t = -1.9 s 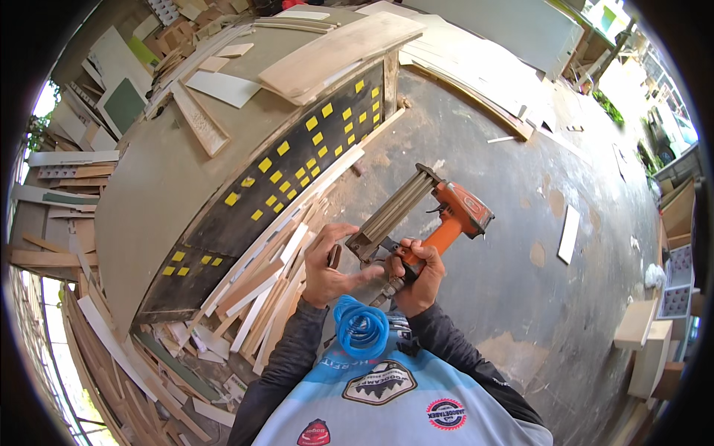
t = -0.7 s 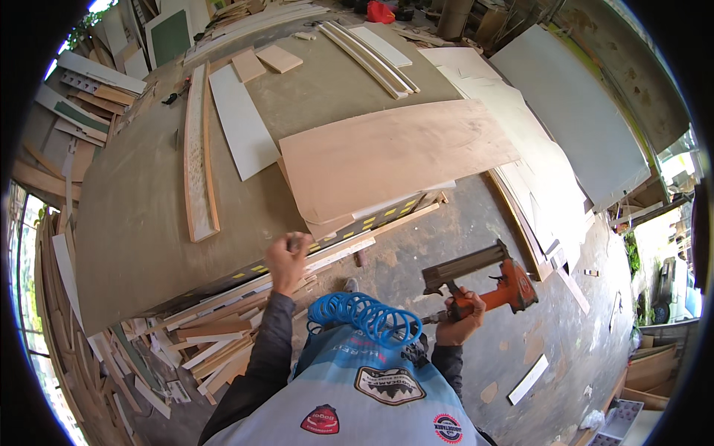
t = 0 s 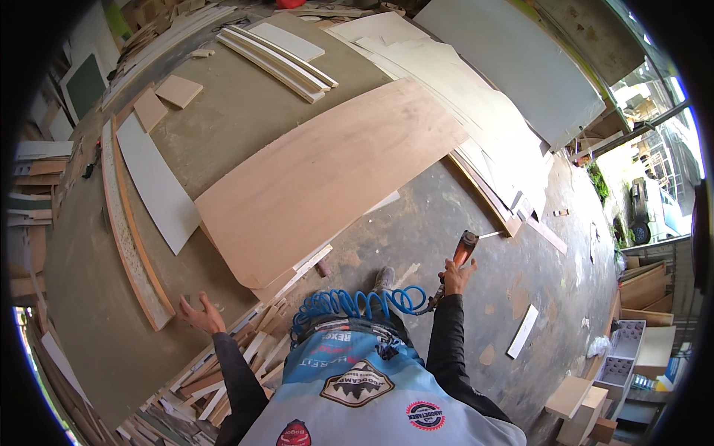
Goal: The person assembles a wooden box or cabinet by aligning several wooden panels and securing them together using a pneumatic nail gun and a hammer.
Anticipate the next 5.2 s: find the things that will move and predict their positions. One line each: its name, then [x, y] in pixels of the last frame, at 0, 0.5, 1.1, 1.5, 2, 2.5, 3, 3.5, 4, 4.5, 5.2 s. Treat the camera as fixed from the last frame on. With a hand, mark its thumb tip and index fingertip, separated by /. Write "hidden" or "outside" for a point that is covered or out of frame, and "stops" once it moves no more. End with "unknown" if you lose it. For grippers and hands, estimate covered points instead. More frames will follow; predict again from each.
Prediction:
orange pneumatic nail gun: [462, 252] [480, 172] [457, 145] [454, 139] [461, 142] [466, 133] [455, 128] [466, 138] [472, 172] [482, 189] [460, 186]
large bare plywood panel: [326, 176] [350, 161] [329, 174] [325, 175] [332, 176] [341, 163] [340, 140] [331, 137] [274, 114] [248, 121] [253, 111]
short white-faced board: hidden hidden hidden hidden hidden [414, 153] [414, 153] [414, 153] [414, 153] [414, 153] [358, 140]
blue coiled air hose: [359, 303] [380, 247] [382, 232] [381, 230] [390, 229] [388, 228] [400, 214] [398, 217] [401, 234] [416, 240] [406, 235]
left hand: [204, 294]/[180, 294] [278, 286]/[232, 284] [274, 267]/[282, 274] [275, 269]/[284, 272] [276, 269]/[279, 271] [259, 271]/[267, 274] [254, 226]/[256, 220] [296, 191]/[293, 188] [230, 163]/[228, 167] [196, 177]/[199, 174] [394, 188]/[346, 164]
right hand: [449, 260]/[469, 257] [475, 168]/[470, 172] [452, 139]/[445, 138] [446, 136]/[439, 136] [453, 139]/[449, 138] [466, 135]/[454, 133] [443, 137]/[444, 137] [443, 146]/[456, 140] [456, 181]/[461, 178] [472, 198]/[471, 191] [450, 192]/[448, 187]

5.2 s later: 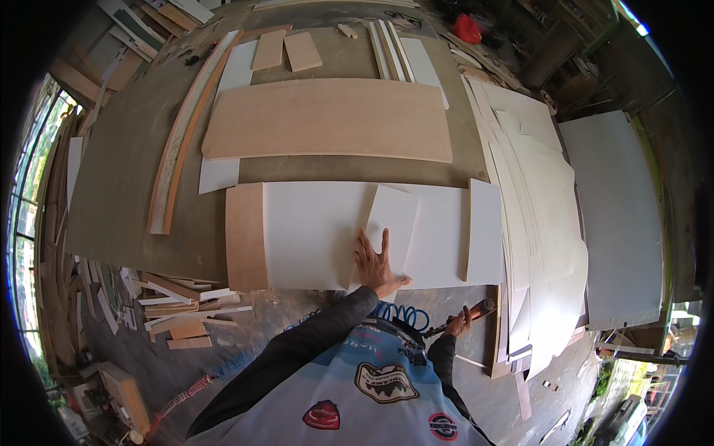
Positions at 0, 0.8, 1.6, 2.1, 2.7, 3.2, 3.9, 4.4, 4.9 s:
orange pneumatic nail gun: [475, 312] [464, 330] [461, 328] [483, 352] [541, 276] [531, 212] [489, 170] [485, 172] [497, 203]
long white laminated panel: [340, 234] [340, 234] [340, 234] [340, 234] [340, 234] [340, 234] [340, 234] [360, 240] [366, 258]
short white-faced board: [390, 229] [311, 141] [318, 143] stops
short white-faced board: [484, 231] [484, 231] [484, 231] [484, 231] [484, 231] [481, 235] [475, 238] [474, 240] [513, 244]
short plywood board: [245, 236] [245, 236] [245, 158] [261, 143] stops
blue coiled air hose: [398, 316] [373, 304] [367, 307] [393, 321] [490, 321] [551, 286] [527, 289] [516, 285] [548, 284]
left hand: [409, 279]/[384, 229] [315, 161]/[276, 143] [262, 174]/[228, 167] [305, 209]/[290, 196] [459, 280]/[454, 280] [458, 276]/[455, 279] [458, 282]/[448, 288] [458, 282]/[447, 289] [482, 309]/[469, 327]
right hand: [463, 311]/[465, 305] [454, 323]/[456, 318] [454, 325]/[457, 320] [466, 349]/[471, 343] [514, 291]/[516, 284] [512, 237]/[513, 224] [474, 200]/[470, 180] [464, 204]/[458, 188] [470, 245]/[464, 226]

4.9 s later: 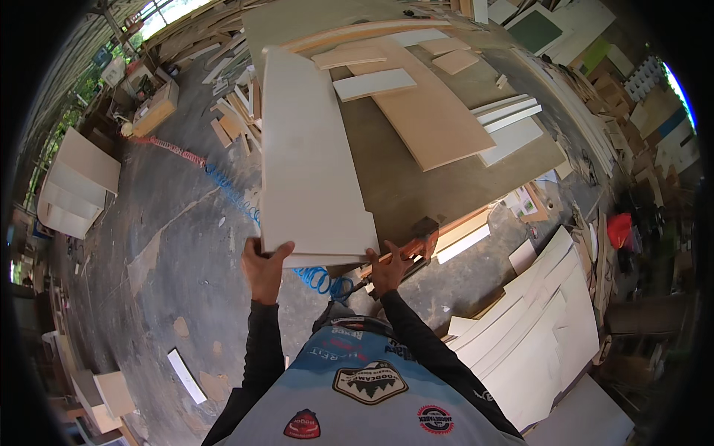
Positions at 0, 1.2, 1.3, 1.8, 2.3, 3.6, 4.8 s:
orange pneumatic nail gun: [418, 241] [403, 198] [399, 191] [399, 197] [399, 197] [399, 197] [398, 204]
long white laminated panel: [309, 156] [322, 126] [315, 126] [316, 127] [309, 121] [316, 121] [328, 113]
short white-faced board: [363, 240] [332, 202] [326, 202] [327, 205] [322, 208] [351, 211] [328, 234]
blue coiled air hose: [318, 279] [272, 217] [263, 217] [262, 190] [262, 190] [262, 190] hidden
left hand: [287, 246]/[267, 241] [337, 223]/[327, 178] [328, 224]/[314, 181] [334, 226]/[315, 181] [327, 247]/[312, 192] [326, 258]/[336, 206] [293, 212]/[332, 206]
right hand: [368, 250]/[388, 243] [390, 221]/[391, 215] [385, 213]/[384, 204] [351, 235]/[356, 197] [322, 258]/[339, 186] [327, 260]/[383, 198] [391, 232]/[407, 228]

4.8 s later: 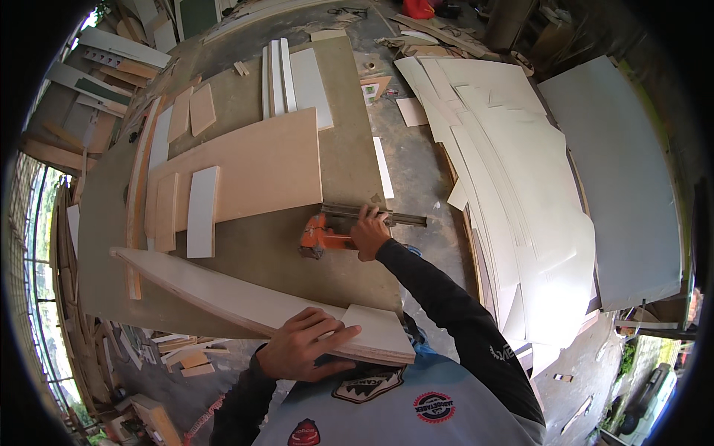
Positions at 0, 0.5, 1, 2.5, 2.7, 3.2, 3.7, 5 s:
orange pneumatic nail gun: [340, 232] [349, 215] [456, 193] [461, 230] [445, 237] [466, 242] [464, 245] [436, 268]
long white laminated panel: [240, 295] [233, 294] [230, 288] [289, 315] stops
short white-faced board: [377, 332] [381, 333] [374, 335] [358, 337] [358, 337] [358, 337] [358, 337] [391, 292]
blue coiled air hose: hidden [402, 273] [411, 275] [384, 272] [370, 273] [394, 279] [393, 284] [422, 360]
left hand: [352, 364]/[358, 328] [347, 363]/[362, 326] [326, 380]/[356, 339] [331, 174]/[354, 171] [347, 177]/[369, 177] [402, 253]/[418, 202] [402, 254]/[410, 228] [387, 306]/[412, 271]
right hand: [366, 248]/[367, 230] [374, 227]/[374, 232] [451, 220]/[450, 213] [440, 246]/[434, 239] [413, 252]/[409, 244] [447, 261]/[441, 251] [444, 267]/[438, 257] [411, 300]/[421, 290]

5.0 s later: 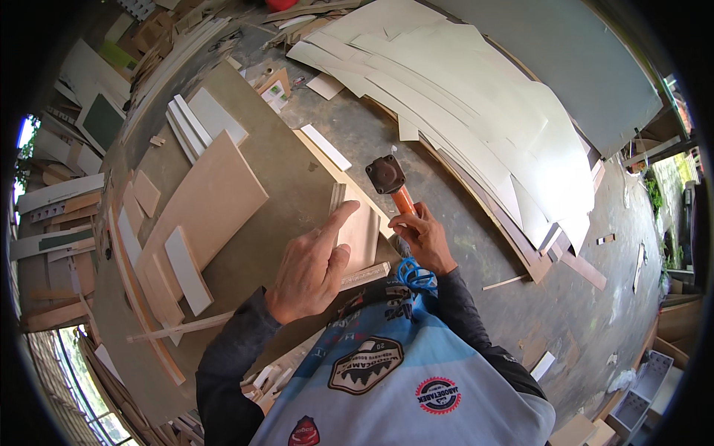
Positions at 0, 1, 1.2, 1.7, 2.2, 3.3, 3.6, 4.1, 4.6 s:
orange pneumatic nail gun: [395, 190] [408, 227] [417, 224] [432, 232] [459, 250] [449, 265] [460, 261] [459, 263] [456, 269]
long white laminated panel: [223, 319] [312, 313] [303, 305] [287, 308] [200, 338] [211, 352] [218, 337] [214, 327] [213, 323]
short white-faced board: [357, 232] [368, 232] [374, 228] [374, 207] [438, 212] [169, 183] [176, 206] stops
blue coiled air hose: [415, 277] [386, 323] [369, 322] [357, 314] [361, 299] [343, 320] [356, 319] hidden hidden
left hand: [344, 241]/[346, 194] [388, 244]/[376, 207] [384, 253]/[378, 191] [387, 261]/[389, 196] [442, 269]/[446, 186] [171, 189]/[153, 202] [181, 223]/[170, 239] [182, 285]/[171, 297] [168, 284]/[173, 289]
right hand: [393, 233]/[397, 219] [380, 275]/[384, 259] [374, 266]/[379, 254] [387, 259]/[391, 250] [447, 263]/[453, 236] [444, 285]/[439, 254] [453, 279]/[453, 248] [438, 295]/[452, 272] [432, 293]/[453, 277]

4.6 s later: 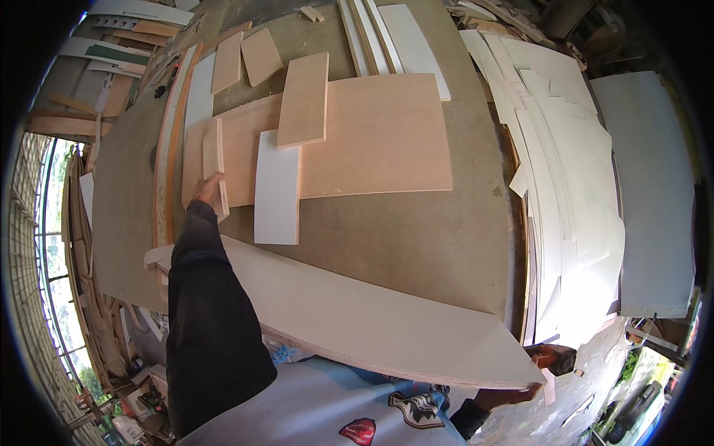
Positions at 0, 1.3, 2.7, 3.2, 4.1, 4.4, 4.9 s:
orange pneumatic nail gun: [547, 360] [546, 347] [543, 352] [541, 350] [540, 349] [539, 348] [533, 352]
long white laminated panel: [351, 318] [441, 330] [436, 331] [453, 337] [464, 342] stops
short plywood board: [215, 165] [538, 282] [529, 317] [570, 321] [581, 384] [577, 392] [575, 403]
blue coiled air hose: hidden [444, 354] hidden [455, 360] [461, 366] stops
left hand: [223, 173]/[221, 178] [496, 249]/[508, 244] [509, 284]/[527, 292] [530, 364]/[542, 361] [537, 351]/[539, 350] [534, 352]/[535, 349] [533, 350]/[533, 345]
right hand: [525, 369]/[536, 361] [518, 356]/[518, 339] [523, 367]/[518, 343] [521, 358]/[519, 341] [520, 352]/[519, 331] [516, 350]/[518, 331] [508, 349]/[518, 338]

